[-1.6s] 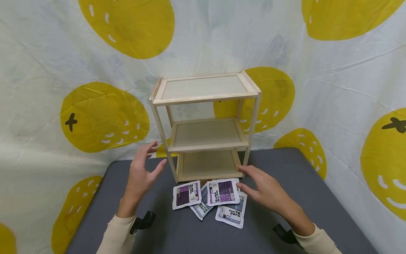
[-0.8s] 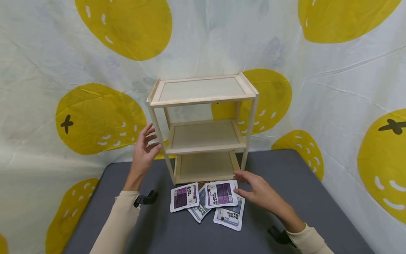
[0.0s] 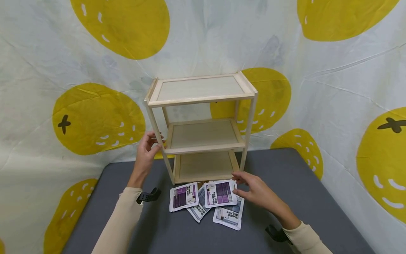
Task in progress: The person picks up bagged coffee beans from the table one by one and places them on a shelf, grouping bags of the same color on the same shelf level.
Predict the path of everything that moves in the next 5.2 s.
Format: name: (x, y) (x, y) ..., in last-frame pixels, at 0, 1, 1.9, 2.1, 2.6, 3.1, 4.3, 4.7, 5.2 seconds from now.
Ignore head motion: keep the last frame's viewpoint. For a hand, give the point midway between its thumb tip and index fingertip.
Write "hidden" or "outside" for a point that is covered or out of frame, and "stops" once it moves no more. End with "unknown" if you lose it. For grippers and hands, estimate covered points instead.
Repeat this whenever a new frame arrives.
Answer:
right hand: (237, 184) (229, 188) (227, 191) (228, 191) (228, 190) (228, 190) (229, 192) (230, 189) (230, 184)

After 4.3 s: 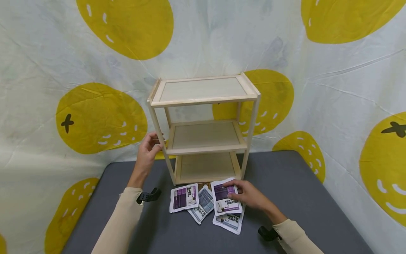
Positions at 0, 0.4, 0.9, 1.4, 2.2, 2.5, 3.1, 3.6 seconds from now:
purple and white coffee bag: (226, 197) (227, 194) (226, 190) (225, 187) (225, 178) (226, 174) (227, 164) (229, 150)
right hand: (230, 193) (232, 190) (231, 185) (232, 182) (232, 173) (234, 168) (235, 157) (239, 144)

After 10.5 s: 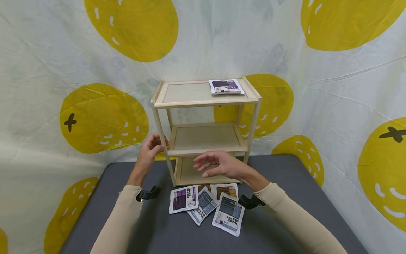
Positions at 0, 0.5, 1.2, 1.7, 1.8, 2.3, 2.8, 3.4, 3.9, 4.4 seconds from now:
purple and white coffee bag: (184, 199) (184, 199) (184, 199) (184, 199) (184, 199) (184, 199) (182, 200) (180, 206) (178, 216) (179, 215)
right hand: (203, 170) (199, 177) (194, 185) (193, 187) (192, 187) (190, 191) (191, 191) (192, 194) (186, 207) (184, 207)

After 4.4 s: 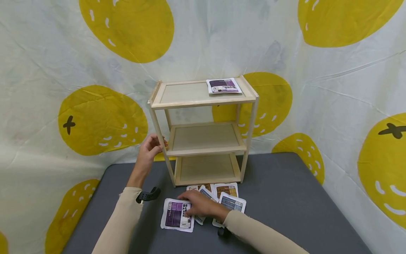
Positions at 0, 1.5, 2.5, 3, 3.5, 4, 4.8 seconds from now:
purple and white coffee bag: (178, 215) (196, 207) (197, 207) (196, 207) (198, 205) (203, 194) (206, 183)
right hand: (184, 208) (202, 204) (203, 202) (203, 201) (203, 204) (208, 193) (213, 181)

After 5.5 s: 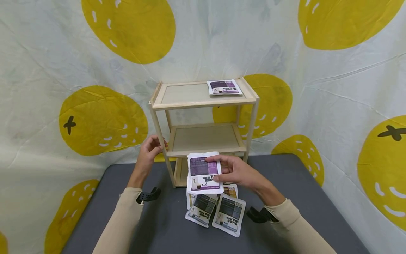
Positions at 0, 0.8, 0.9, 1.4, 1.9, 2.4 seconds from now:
purple and white coffee bag: (205, 173) (204, 156) (203, 154) (204, 145) (200, 132) (199, 118)
right hand: (214, 171) (214, 154) (214, 152) (214, 142) (212, 129) (211, 117)

